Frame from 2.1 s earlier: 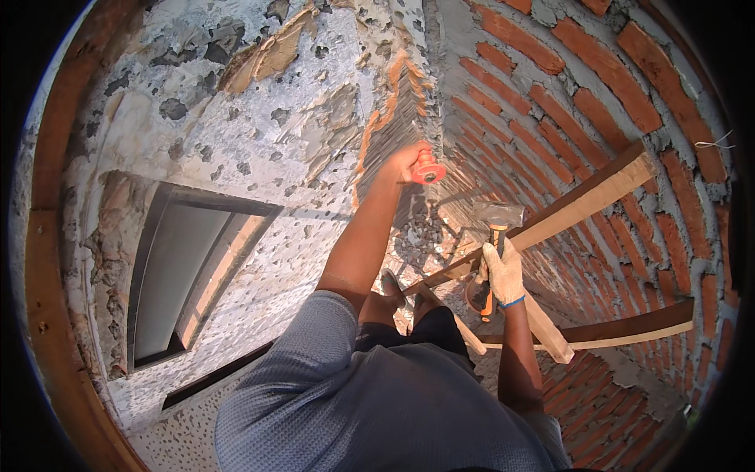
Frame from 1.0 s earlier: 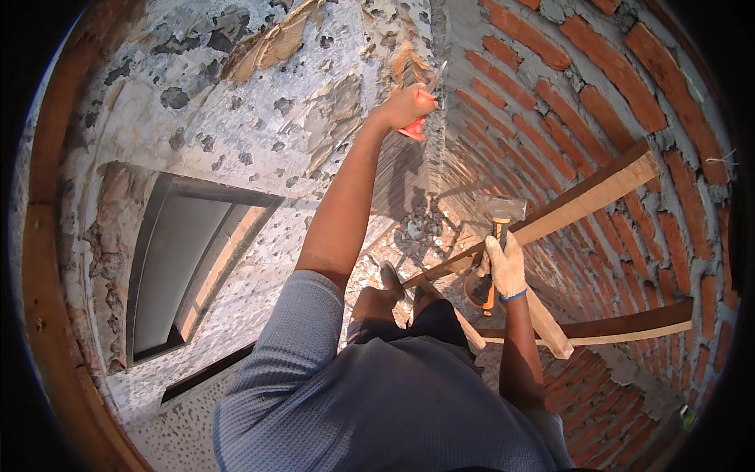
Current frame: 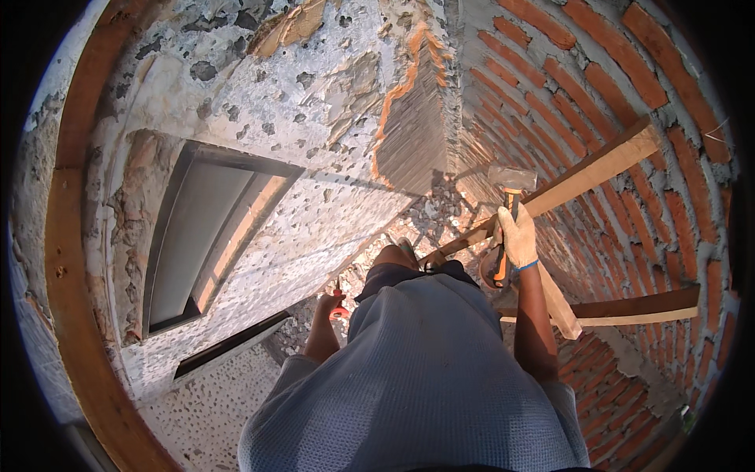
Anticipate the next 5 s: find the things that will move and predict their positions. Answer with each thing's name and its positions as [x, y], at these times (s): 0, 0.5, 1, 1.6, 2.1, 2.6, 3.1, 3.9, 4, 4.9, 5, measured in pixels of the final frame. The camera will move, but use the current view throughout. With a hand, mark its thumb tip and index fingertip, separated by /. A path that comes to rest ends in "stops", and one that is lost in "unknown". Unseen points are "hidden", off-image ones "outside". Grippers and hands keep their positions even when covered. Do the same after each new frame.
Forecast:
chisel with orange hand guard: [337, 299] [347, 247] [341, 264] [343, 289] [333, 286] [342, 259] [373, 234] [410, 91] stops
sledgehammer with orange and black handle: [510, 205] [510, 205] [510, 203] [512, 204] [513, 204] [514, 209] [514, 209] [513, 207] [514, 206] [460, 174] [449, 167]
left hand: [345, 295]/[338, 305] [354, 250]/[348, 257] [349, 268]/[342, 273] [349, 292]/[343, 299] [338, 290]/[333, 293] [346, 265]/[337, 267] [378, 238]/[373, 239] [405, 79]/[418, 79] [403, 81]/[418, 79] [396, 83]/[415, 80] [394, 82]/[414, 76]
right hand: [501, 208]/[501, 214] [500, 207]/[498, 213] [500, 206]/[499, 214] [502, 206]/[504, 215] [504, 205]/[505, 217] [504, 208]/[506, 218] [503, 209]/[502, 217] [504, 207]/[504, 215] [504, 206]/[504, 215] [447, 181]/[460, 175] [446, 179]/[460, 172]

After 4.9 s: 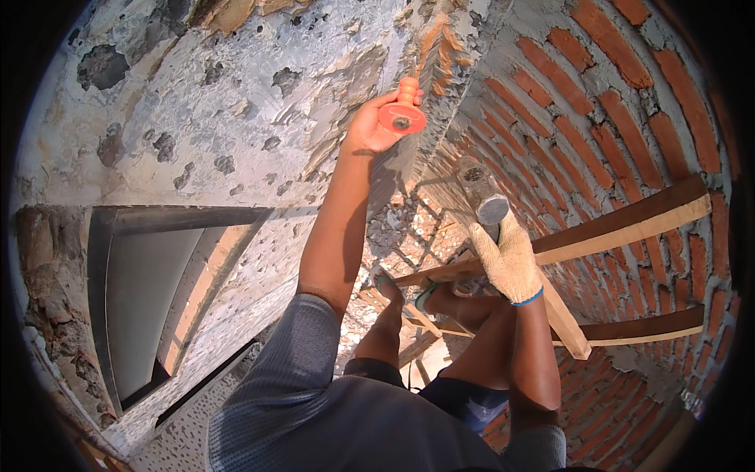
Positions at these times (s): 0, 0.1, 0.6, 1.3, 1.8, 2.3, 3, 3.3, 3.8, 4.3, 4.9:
chisel with orange hand guard: [406, 101] [406, 99] [415, 102] [413, 97] [408, 96] [413, 96] [393, 90] [423, 108] [433, 113] [428, 101] [421, 97]
sledgehammer with orange and black handle: [490, 217] [474, 206] [426, 199] [408, 208] [409, 222] [439, 141] [437, 139] [413, 254] [467, 238] [477, 243] [464, 235]
left hand: [395, 90]/[415, 87] [393, 89]/[414, 82] [411, 70]/[422, 78] [410, 63]/[419, 74] [407, 62]/[414, 72] [414, 61]/[418, 71] [404, 57]/[413, 71] [406, 71]/[426, 85] [412, 85]/[436, 83] [413, 65]/[432, 69] [420, 66]/[427, 77]
right hand: [477, 227]/[488, 217] [472, 223]/[486, 212] [447, 192]/[455, 177] [429, 201]/[426, 186] [436, 205]/[435, 184] [442, 174]/[448, 159] [439, 179]/[442, 166] [436, 259]/[436, 237] [473, 254]/[486, 227] [471, 261]/[495, 237] [463, 253]/[489, 228]

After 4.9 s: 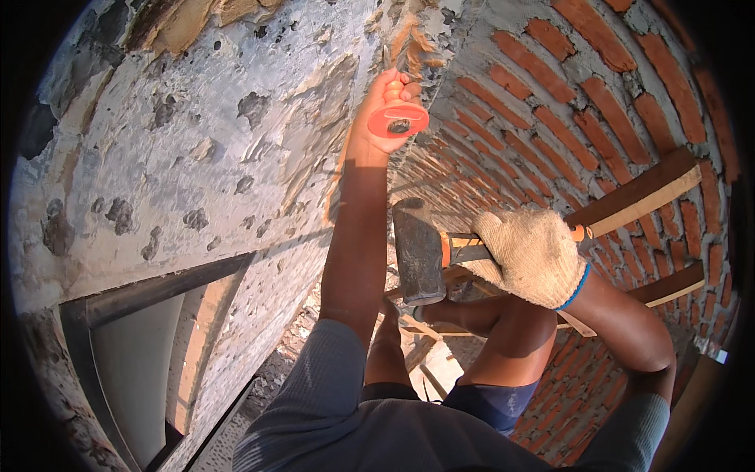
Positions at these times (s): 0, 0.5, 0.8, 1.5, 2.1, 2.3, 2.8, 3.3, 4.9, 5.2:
chisel with orange hand guard: [396, 106] [385, 105] [382, 99] [384, 95] [405, 90] [400, 88] [394, 83] [396, 79] [369, 297] [343, 345]
sledgehammer with orange and black handle: [467, 248] [407, 280] [411, 268] [435, 248] [475, 209] [443, 266] [436, 199] [456, 139] [442, 283] [455, 272]
left hand: [391, 73]/[400, 84] [383, 66]/[391, 77] [383, 61]/[391, 71] [380, 57]/[394, 67] [392, 50]/[410, 62] [391, 47]/[405, 62] [387, 43]/[402, 57] [389, 38]/[403, 51] [374, 287]/[373, 289] [356, 346]/[352, 349]
right hand: [470, 268]/[492, 236] [440, 236]/[425, 213] [432, 236]/[424, 221] [464, 244]/[461, 222] [486, 227]/[494, 199] [467, 219]/[462, 184] [461, 191]/[463, 171] [455, 211]/[454, 183] [432, 295]/[438, 290] [440, 284]/[448, 290]

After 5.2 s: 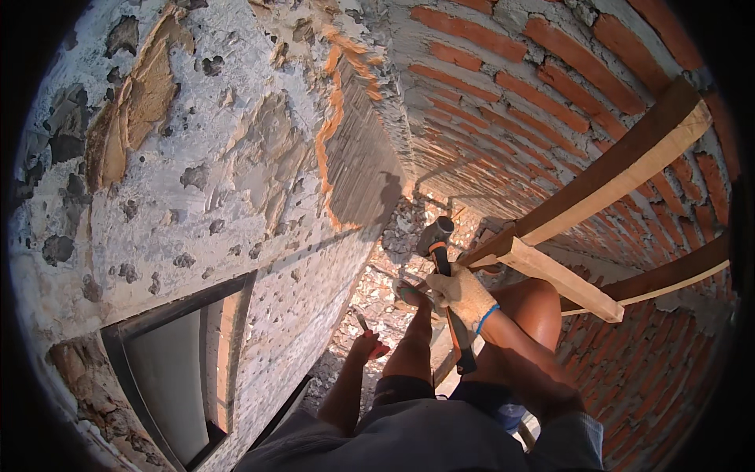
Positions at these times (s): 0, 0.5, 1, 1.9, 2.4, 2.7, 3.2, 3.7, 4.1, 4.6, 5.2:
chisel with orange hand guard: [370, 339] [366, 171] [352, 127] [347, 120] [347, 116] [352, 120] [341, 119] [357, 117] [352, 114] [357, 116] [350, 114]
sledgehammer with orange and black handle: [442, 264] [440, 238] [426, 249] [398, 178] [343, 280] [374, 286] [391, 220] [373, 303] [412, 233] [420, 202] [385, 188]
left hand: [383, 338]/[381, 342] [355, 156]/[372, 162] [337, 103]/[352, 105] [336, 85]/[346, 92] [334, 79]/[344, 84] [339, 83]/[348, 91] [333, 88]/[342, 95] [341, 83]/[352, 89] [333, 80]/[351, 85] [342, 83]/[357, 90] [349, 79]/[349, 89]
right hand: [428, 278]/[437, 283] [425, 258]/[432, 260] [415, 269]/[426, 273] [405, 194]/[415, 175] [351, 238]/[344, 213] [374, 228]/[370, 211] [407, 213]/[408, 198] [409, 279]/[391, 257] [432, 233]/[423, 206] [433, 205]/[432, 185] [395, 195]/[390, 164]

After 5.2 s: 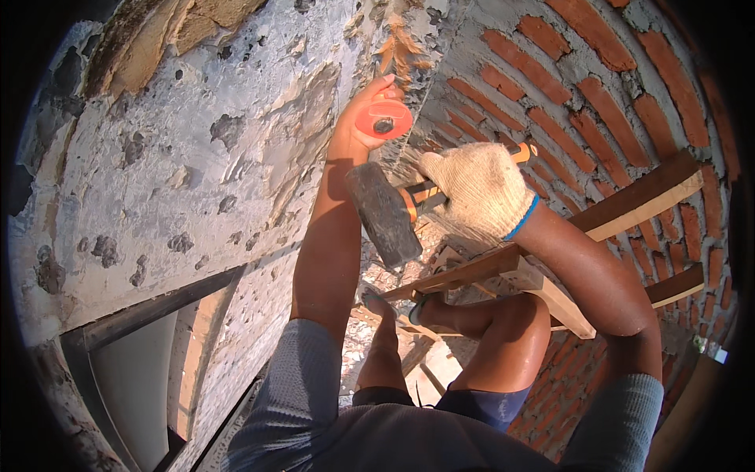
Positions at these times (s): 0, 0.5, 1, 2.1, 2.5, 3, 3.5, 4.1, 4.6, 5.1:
chisel with orange hand guard: [383, 113] [377, 107] [378, 111] [386, 112] [383, 109] [387, 110] [393, 109] [391, 97] [398, 95] [401, 84]
sledgehammer with orange and black handle: [425, 197] [417, 197] [403, 303] [442, 289] [416, 281] [396, 323] [460, 236] [442, 207] [479, 224] [474, 158]
left hand: [392, 78]/[388, 88] [381, 71]/[373, 79] [384, 76]/[377, 84] [383, 71]/[392, 85] [381, 66]/[387, 76] [387, 69]/[390, 79] [388, 64]/[393, 72] [391, 53]/[395, 63] [394, 48]/[398, 59] [397, 45]/[403, 57]
right hand: [435, 206]/[432, 174] [437, 193]/[440, 182] [407, 254]/[397, 231] [448, 291]/[451, 266] [437, 280]/[422, 264] [434, 289]/[422, 268] [468, 256]/[475, 233] [461, 216]/[456, 185] [483, 230]/[486, 203] [462, 174]/[481, 156]

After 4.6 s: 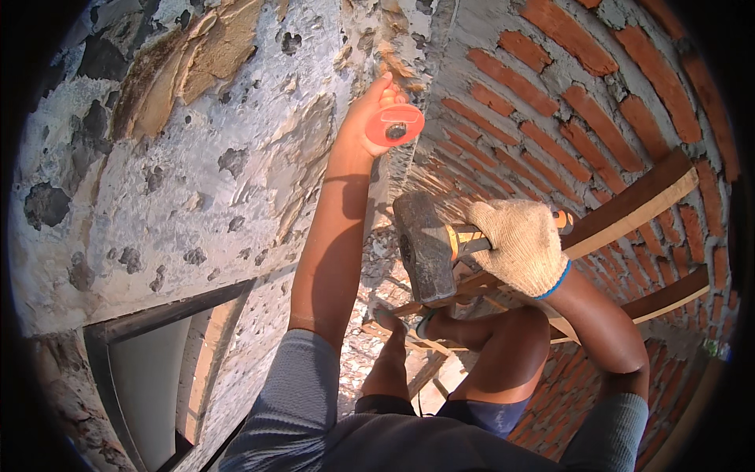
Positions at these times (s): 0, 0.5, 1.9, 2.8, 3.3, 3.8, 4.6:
sledgehammer with orange and black handle: [470, 240] [458, 177] [429, 173] [442, 194] [426, 180] [454, 242] [507, 227]
left hand: [386, 74]/[391, 83] [388, 70]/[395, 82] [397, 81]/[397, 91] [397, 80]/[396, 88] [393, 80]/[388, 87] [394, 82]/[394, 88] [393, 88]/[394, 98]
right hand: [474, 245]/[476, 218] [446, 193]/[465, 175] [414, 193]/[416, 182] [421, 192]/[421, 196] [411, 209]/[416, 207] [403, 202]/[403, 188] [479, 222]/[476, 226]

